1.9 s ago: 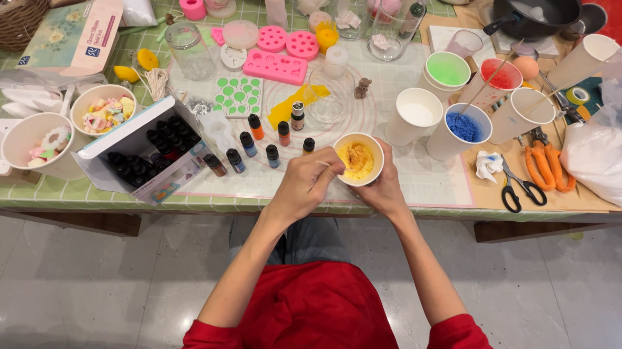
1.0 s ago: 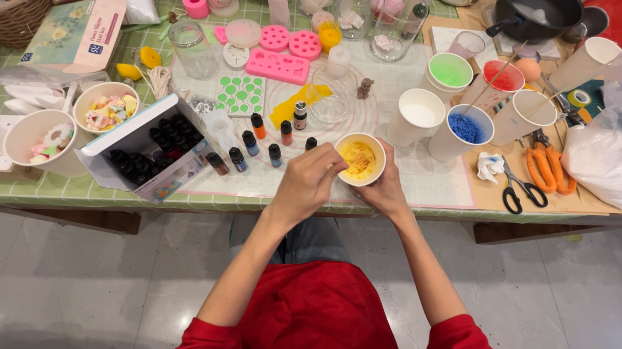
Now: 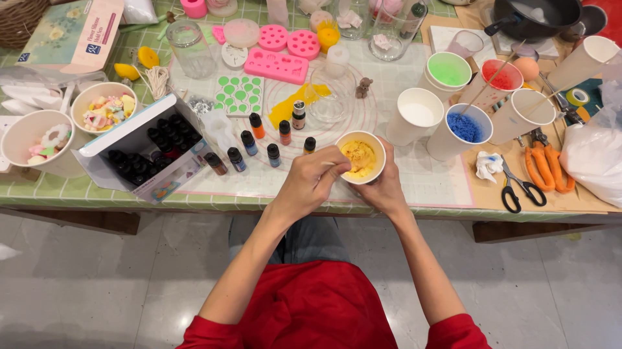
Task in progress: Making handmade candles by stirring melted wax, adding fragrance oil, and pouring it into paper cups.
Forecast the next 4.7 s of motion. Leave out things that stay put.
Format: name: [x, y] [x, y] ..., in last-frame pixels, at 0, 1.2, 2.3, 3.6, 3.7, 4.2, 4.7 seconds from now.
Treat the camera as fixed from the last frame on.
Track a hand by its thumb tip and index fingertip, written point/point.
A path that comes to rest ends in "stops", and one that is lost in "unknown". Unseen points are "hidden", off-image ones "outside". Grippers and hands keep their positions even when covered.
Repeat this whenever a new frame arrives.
left hand: [346, 166]/[344, 166] [339, 151]/[338, 153] [347, 157]/[344, 161] [345, 160]/[343, 158] [349, 164]/[346, 165] [351, 163]/[348, 164] [353, 158]/[350, 160]

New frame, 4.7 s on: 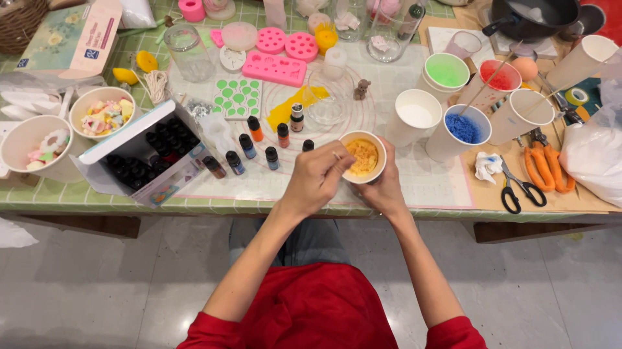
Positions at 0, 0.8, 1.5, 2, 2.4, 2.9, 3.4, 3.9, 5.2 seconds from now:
thin wooden stirring stick: [343, 161] [361, 154] [367, 155] [365, 151] [356, 143] [356, 148] [349, 159] [351, 165] [367, 136]
left hand: [350, 159]/[348, 161] [363, 152]/[362, 152] [376, 160]/[369, 158] [370, 153]/[369, 150] [363, 142]/[357, 144] [361, 150]/[359, 149] [357, 159]/[355, 161] [350, 165]/[350, 164] [376, 141]/[370, 144]

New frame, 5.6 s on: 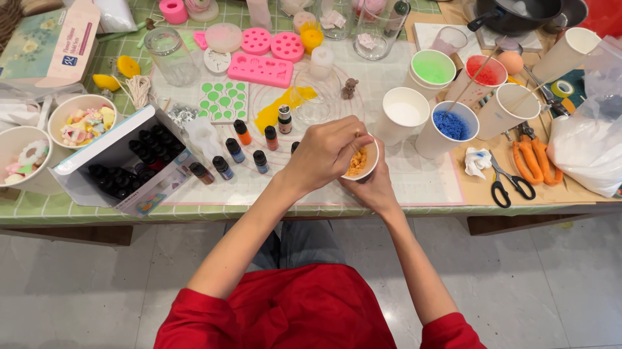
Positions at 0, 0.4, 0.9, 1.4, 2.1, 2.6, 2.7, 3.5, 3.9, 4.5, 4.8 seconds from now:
thin wooden stirring stick: [358, 138] [354, 135] [350, 141] [344, 134] [345, 141] [345, 144] [346, 140] [334, 155] [335, 162] [344, 172] [335, 157]
left hand: [369, 139]/[360, 140] [363, 136]/[361, 136] [356, 135]/[351, 135] [354, 133]/[345, 138] [354, 141]/[351, 143] [354, 145]/[350, 145] [355, 146]/[351, 148] [344, 157]/[342, 159] [339, 163]/[335, 161] [346, 175]/[342, 175] [339, 157]/[339, 152]

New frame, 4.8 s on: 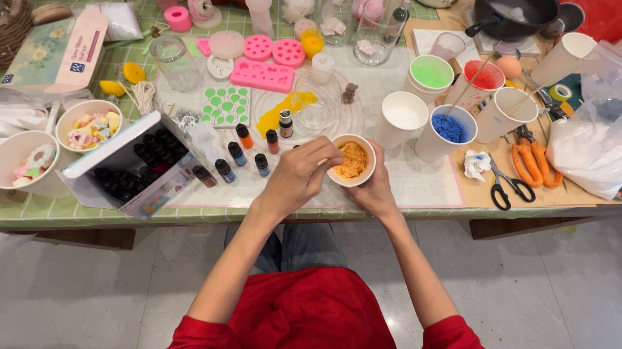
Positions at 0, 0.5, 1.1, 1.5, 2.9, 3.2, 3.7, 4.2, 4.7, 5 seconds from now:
paper cup of yellow-orange wax: [351, 161] [352, 160] [352, 161] [352, 160] [352, 158] [354, 158] [353, 159] [352, 162] [364, 164] [356, 159]
thin wooden stirring stick: [333, 162] [335, 164] [323, 160] [321, 156] [344, 170] [344, 168] [339, 158] [330, 149] [346, 174] [349, 185]
left hand: [337, 162]/[337, 157] [343, 164]/[342, 164] [327, 153]/[327, 158] [328, 153]/[327, 156] [349, 173]/[348, 172] [345, 168]/[345, 166] [341, 155]/[338, 157] [336, 145]/[333, 149] [350, 174]/[348, 171] [342, 200]/[338, 198]
right hand: [338, 177]/[362, 139] [337, 178]/[363, 139] [338, 179]/[363, 139] [338, 177]/[364, 139] [337, 181]/[363, 140] [337, 179]/[362, 138] [336, 178]/[359, 139] [335, 181]/[358, 139] [341, 175]/[375, 140] [341, 174]/[371, 137]

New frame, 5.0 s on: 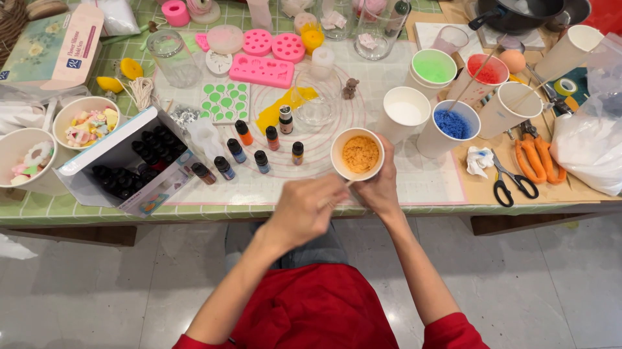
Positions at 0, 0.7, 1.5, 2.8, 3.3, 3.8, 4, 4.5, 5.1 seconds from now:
thin wooden stirring stick: [350, 182] [328, 168] [330, 166] [330, 160] [327, 160] [328, 159] [327, 155] [323, 147] [328, 154]
left hand: [343, 197]/[339, 195] [327, 169]/[332, 166] [333, 164]/[331, 165] [332, 157]/[329, 159] [331, 158]/[332, 159] [335, 160]/[336, 160] [334, 156]/[336, 156] [328, 145]/[328, 150] [335, 155]/[335, 155]

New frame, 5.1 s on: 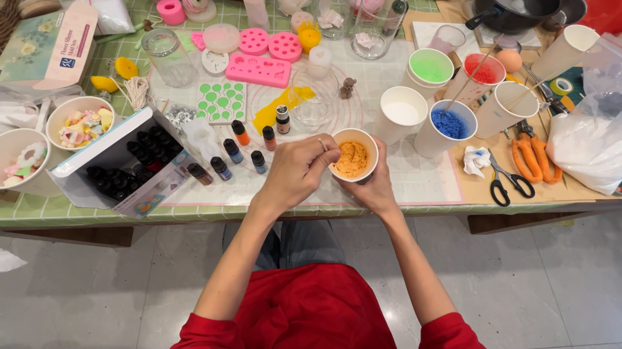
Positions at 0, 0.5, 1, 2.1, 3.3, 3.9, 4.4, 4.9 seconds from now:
thin wooden stirring stick: [328, 152] [334, 152] [332, 143] [335, 145] [346, 149] [338, 142] [334, 139] [339, 142]
left hand: [334, 153]/[335, 153] [339, 152]/[339, 153] [336, 144]/[336, 145] [339, 150]/[336, 152] [350, 158]/[351, 154] [339, 144]/[341, 142] [338, 140]/[336, 140] [342, 144]/[342, 141]

